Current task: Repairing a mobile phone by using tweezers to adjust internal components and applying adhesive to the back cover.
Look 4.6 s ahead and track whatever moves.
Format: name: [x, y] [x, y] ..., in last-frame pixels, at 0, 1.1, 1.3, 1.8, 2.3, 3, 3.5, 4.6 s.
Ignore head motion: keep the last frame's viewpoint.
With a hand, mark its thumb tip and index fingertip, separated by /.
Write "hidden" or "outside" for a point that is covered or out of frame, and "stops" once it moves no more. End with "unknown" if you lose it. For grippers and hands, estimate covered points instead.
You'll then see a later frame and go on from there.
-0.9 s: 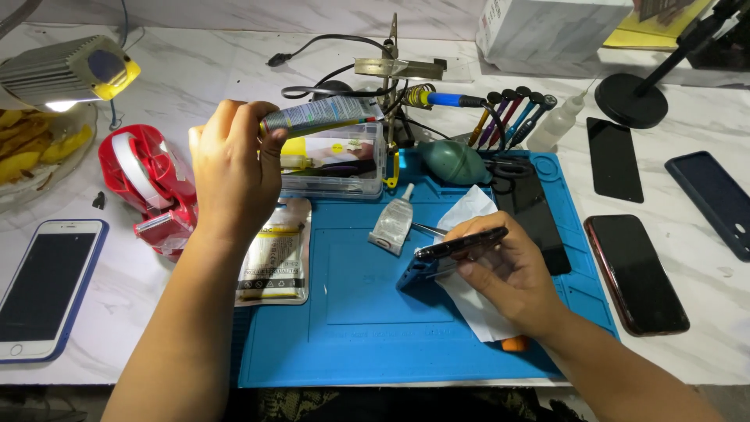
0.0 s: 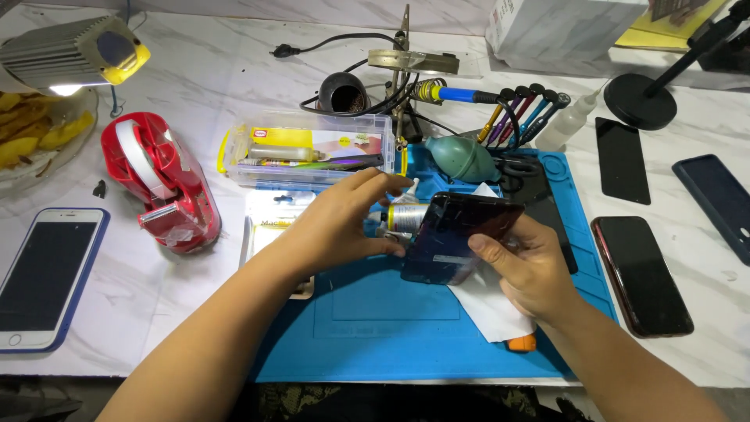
large glue tube with yellow collar: [412, 218] [428, 225] [426, 228] [426, 216] [428, 210] [441, 191] [420, 217] [602, 183]
small flattened silver glue tube: [393, 233] [401, 188] [353, 135] [330, 148] stops
dark phone with loose back cover: [459, 239] [470, 242] [468, 244] [469, 238] [471, 236] [482, 219] [461, 246] [464, 263]
left hand: [403, 255]/[406, 188] [389, 194]/[394, 181] [329, 142]/[338, 134] [411, 234]/[412, 199] [389, 200]/[383, 209] [384, 205]/[400, 198] [437, 268]/[401, 276] [433, 286]/[408, 279]
right hand: [470, 240]/[470, 227] [474, 248]/[474, 231] [474, 251]/[472, 233] [484, 240]/[484, 228] [483, 233]/[489, 227] [498, 218]/[505, 214] [493, 237]/[480, 223] [656, 168]/[604, 168]

